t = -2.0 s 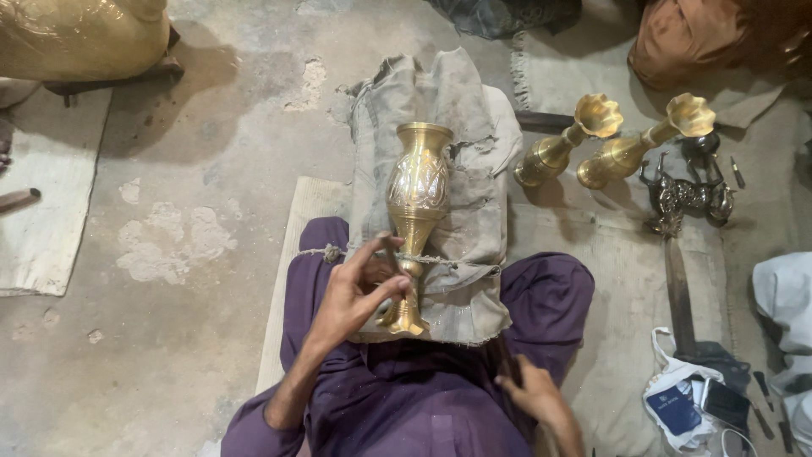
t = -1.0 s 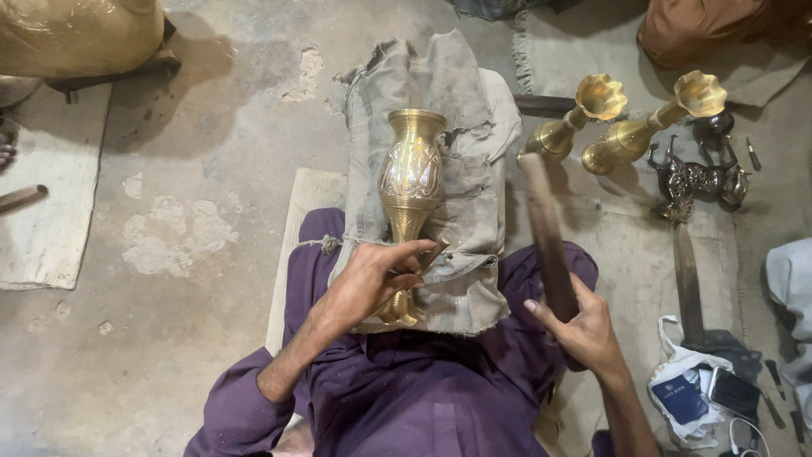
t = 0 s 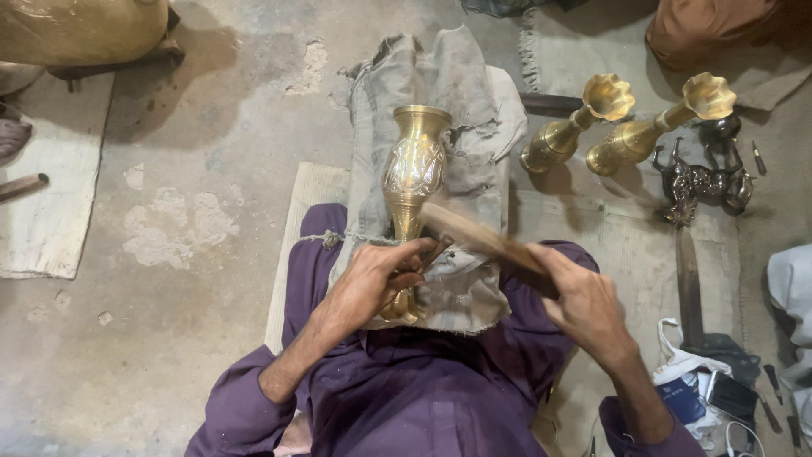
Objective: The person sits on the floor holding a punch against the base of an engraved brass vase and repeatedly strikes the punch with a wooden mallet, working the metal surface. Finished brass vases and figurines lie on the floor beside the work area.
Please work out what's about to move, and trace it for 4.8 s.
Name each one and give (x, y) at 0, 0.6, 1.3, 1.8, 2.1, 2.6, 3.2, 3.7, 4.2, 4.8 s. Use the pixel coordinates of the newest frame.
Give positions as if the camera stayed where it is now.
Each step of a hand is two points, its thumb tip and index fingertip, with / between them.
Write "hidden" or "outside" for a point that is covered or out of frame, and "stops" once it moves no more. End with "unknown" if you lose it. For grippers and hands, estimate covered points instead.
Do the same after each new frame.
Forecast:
wooden mallet stick: (511, 253) (518, 251) (527, 267) (545, 244) (520, 261) (525, 262) (528, 257) (528, 261) (529, 261) (547, 251)
right hand: (540, 287)/(536, 240) (549, 285)/(542, 243) (558, 301)/(543, 254) (548, 284)/(547, 231) (551, 291)/(541, 237) (551, 288)/(543, 239) (555, 297)/(548, 239) (562, 292)/(541, 241) (562, 291)/(545, 237) (572, 286)/(560, 230)

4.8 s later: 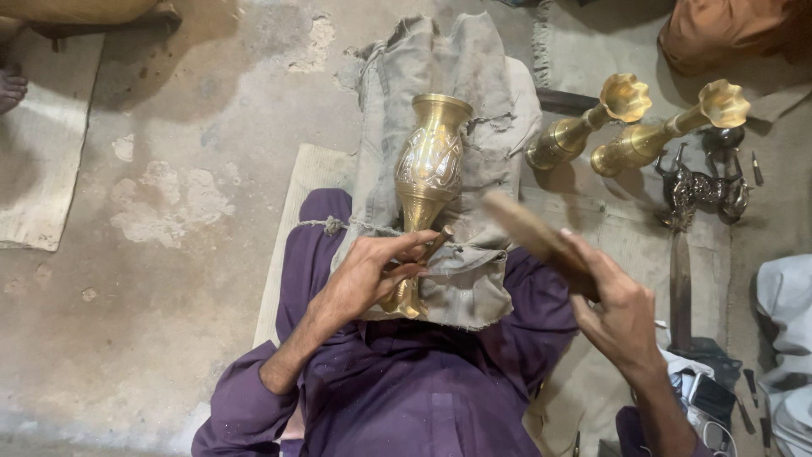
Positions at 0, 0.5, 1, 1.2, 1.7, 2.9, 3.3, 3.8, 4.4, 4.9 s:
wooden mallet stick: (553, 251) (540, 254) (547, 249) (557, 234) (541, 252) (561, 254) (539, 250) (538, 251) (537, 239) (539, 251)
right hand: (575, 288)/(569, 231) (566, 282)/(551, 233) (570, 284)/(563, 226) (569, 278)/(574, 217) (579, 279)/(556, 230) (564, 273)/(563, 218) (574, 284)/(552, 229) (576, 275)/(554, 223) (572, 277)/(551, 218) (578, 285)/(546, 230)

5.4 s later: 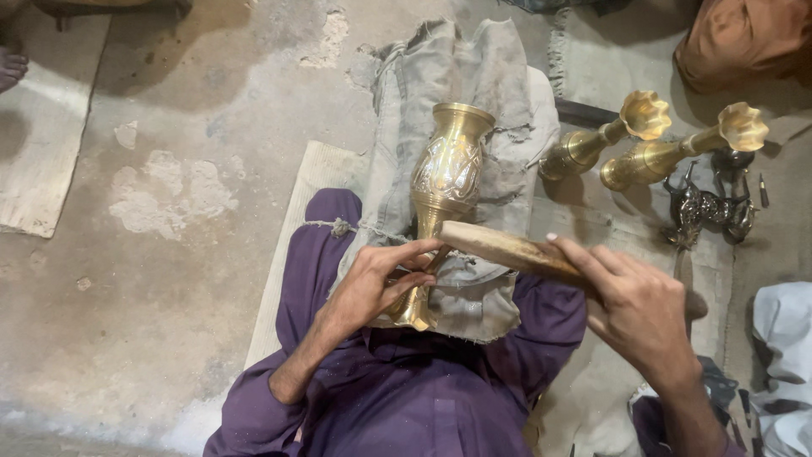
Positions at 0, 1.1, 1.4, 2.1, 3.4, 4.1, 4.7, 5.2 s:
wooden mallet stick: (556, 263) (544, 255) (555, 238) (548, 249) (522, 405) (522, 405) (522, 405) (523, 365)
small metal punch: (439, 258) (437, 252) (439, 253) (431, 256) (329, 265) (393, 241) (377, 250) (415, 249)
left hand: (431, 282)/(439, 238) (430, 282)/(436, 237) (431, 281)/(439, 237) (430, 283)/(430, 237) (352, 284)/(331, 253) (416, 264)/(396, 229) (398, 274)/(382, 238) (422, 278)/(411, 228)
right hand: (581, 291)/(562, 237) (577, 291)/(558, 230) (579, 281)/(575, 217) (581, 269)/(555, 218) (525, 341)/(531, 332) (435, 320)/(435, 306) (502, 326)/(504, 301) (509, 361)/(529, 327)

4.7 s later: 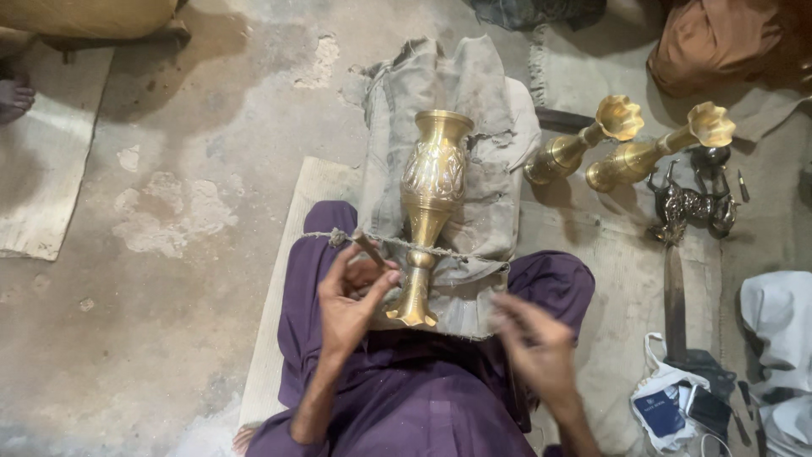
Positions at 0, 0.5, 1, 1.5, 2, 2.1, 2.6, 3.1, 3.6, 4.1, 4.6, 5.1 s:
wooden mallet stick: (518, 381) (519, 358) (586, 290) (553, 259) (554, 246) (545, 269) (556, 239) (538, 240) (539, 241) (541, 230) (535, 225) (533, 240)
small metal punch: (373, 254) (409, 251) (430, 252) stops
left hand: (394, 276)/(378, 243) (417, 278)/(405, 231) (427, 280)/(428, 240) (430, 281)/(431, 241) (431, 282)/(428, 241) (431, 281)/(429, 240) (430, 279)/(431, 238) (429, 281)/(426, 238) stops
right hand: (497, 323)/(498, 299) (509, 362)/(526, 327) (566, 321)/(590, 283) (566, 296)/(562, 234) (570, 281)/(558, 223) (571, 286)/(557, 224) (579, 276)/(566, 212) (566, 268)/(549, 214) (574, 266)/(555, 214) (588, 268)/(568, 206) (574, 257)/(555, 200) (591, 263)/(564, 202)

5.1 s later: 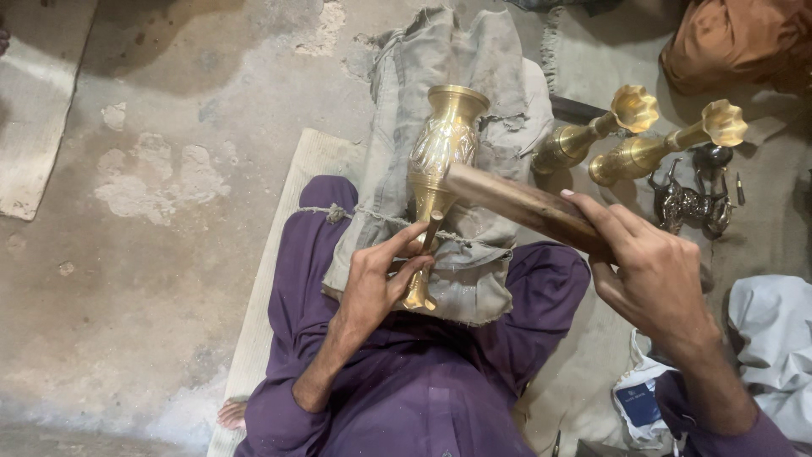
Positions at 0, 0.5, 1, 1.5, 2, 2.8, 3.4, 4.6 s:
wooden mallet stick: (558, 220) (562, 234) (560, 235) (567, 232) (563, 232) (568, 224) (552, 204) (558, 219)
left hand: (429, 262)/(426, 219) (428, 263)/(424, 223) (429, 264)/(423, 223) (427, 262)/(423, 220) (428, 264)/(420, 224) (427, 263)/(419, 222) (426, 266)/(413, 226) (426, 267)/(412, 227)
right hand: (595, 253)/(575, 189) (587, 249)/(561, 192) (583, 248)/(568, 188) (593, 246)/(562, 186) (581, 243)/(556, 186) (585, 232)/(551, 187) (575, 235)/(543, 177) (576, 227)/(541, 179)

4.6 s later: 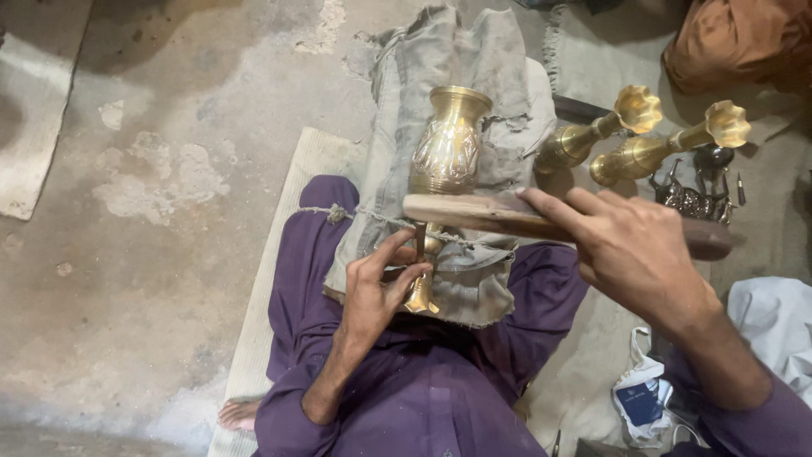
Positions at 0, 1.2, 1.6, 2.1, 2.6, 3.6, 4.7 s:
wooden mallet stick: (561, 221) (562, 203) (551, 209) (560, 204) stops

